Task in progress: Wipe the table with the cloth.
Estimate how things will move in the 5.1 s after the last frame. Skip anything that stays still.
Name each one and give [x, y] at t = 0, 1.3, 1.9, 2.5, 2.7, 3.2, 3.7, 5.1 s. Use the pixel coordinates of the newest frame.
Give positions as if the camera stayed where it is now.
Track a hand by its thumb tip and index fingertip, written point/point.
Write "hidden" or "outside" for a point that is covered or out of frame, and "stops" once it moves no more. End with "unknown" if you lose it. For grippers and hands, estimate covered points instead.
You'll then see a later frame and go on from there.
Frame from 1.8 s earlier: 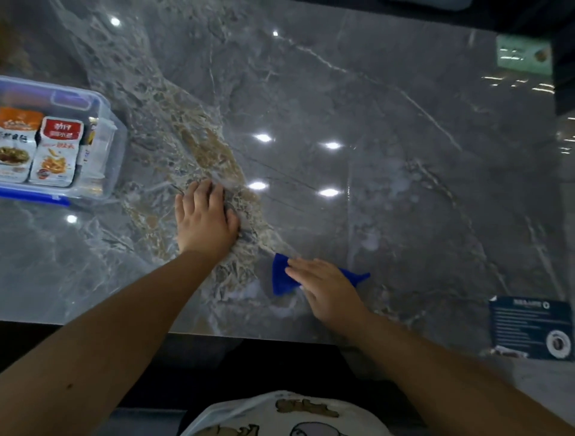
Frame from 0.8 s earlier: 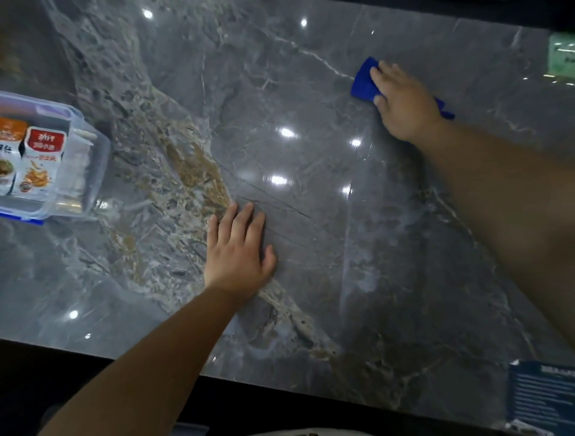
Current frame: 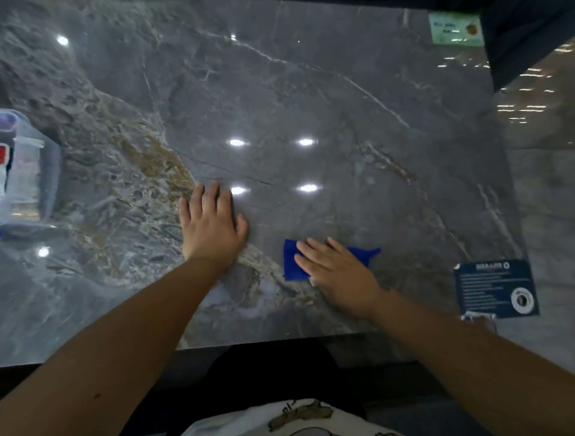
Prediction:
blue cloth: [319, 259] [367, 78] [368, 199] [371, 268] [401, 236] [429, 123] [389, 269] [375, 279]
left hand: [239, 216]/[222, 191] [288, 211]/[271, 188] [288, 211]/[271, 189] [314, 209]/[304, 183] [318, 209]/[304, 184] [317, 208]/[303, 183] [318, 207]/[305, 183] [92, 291]/[83, 263]
right hand: [315, 282]/[298, 257] [367, 72]/[365, 56] [360, 219]/[352, 195] [363, 277]/[355, 257] [399, 217]/[394, 202] [416, 128]/[416, 107] [377, 283]/[373, 256] [359, 278]/[379, 256]

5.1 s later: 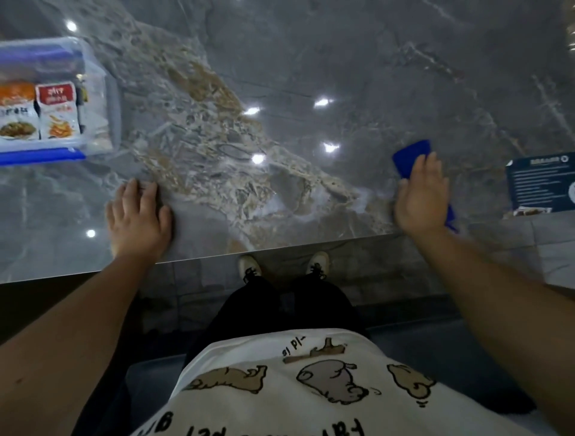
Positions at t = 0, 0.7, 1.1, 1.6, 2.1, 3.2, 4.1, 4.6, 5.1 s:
blue cloth: [422, 180] [226, 204] [181, 212] [257, 202] [362, 180] [191, 214] [394, 176] [336, 196] [113, 240]
left hand: [164, 208]/[152, 187] [115, 211]/[103, 189] [114, 213]/[103, 190] [114, 215]/[103, 189] [115, 215]/[102, 190] [114, 214]/[102, 188] [151, 204]/[137, 182] [148, 204]/[140, 183] [45, 231]/[49, 216]
right hand: [406, 181]/[426, 158] [218, 209]/[221, 180] [177, 223]/[170, 191] [244, 214]/[250, 185] [371, 171]/[379, 156] [186, 228]/[174, 199] [407, 185]/[412, 159] [324, 217]/[330, 183] [99, 260]/[85, 241]

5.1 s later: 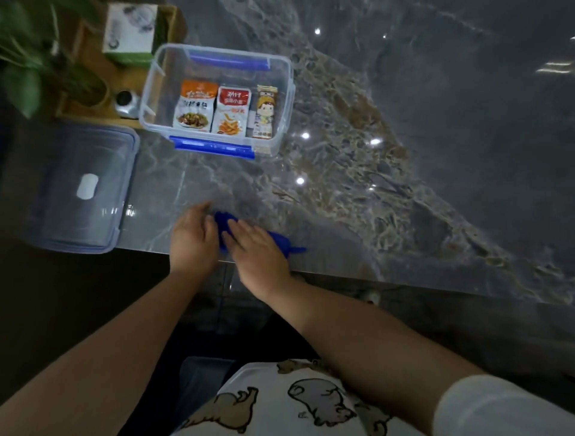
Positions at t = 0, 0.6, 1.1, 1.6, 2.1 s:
blue cloth: [252, 237] [348, 224] outside outside outside
left hand: [208, 215]/[208, 202] [321, 180]/[327, 172] outside outside outside
right hand: [238, 253]/[226, 231] [342, 210]/[320, 191] outside outside outside

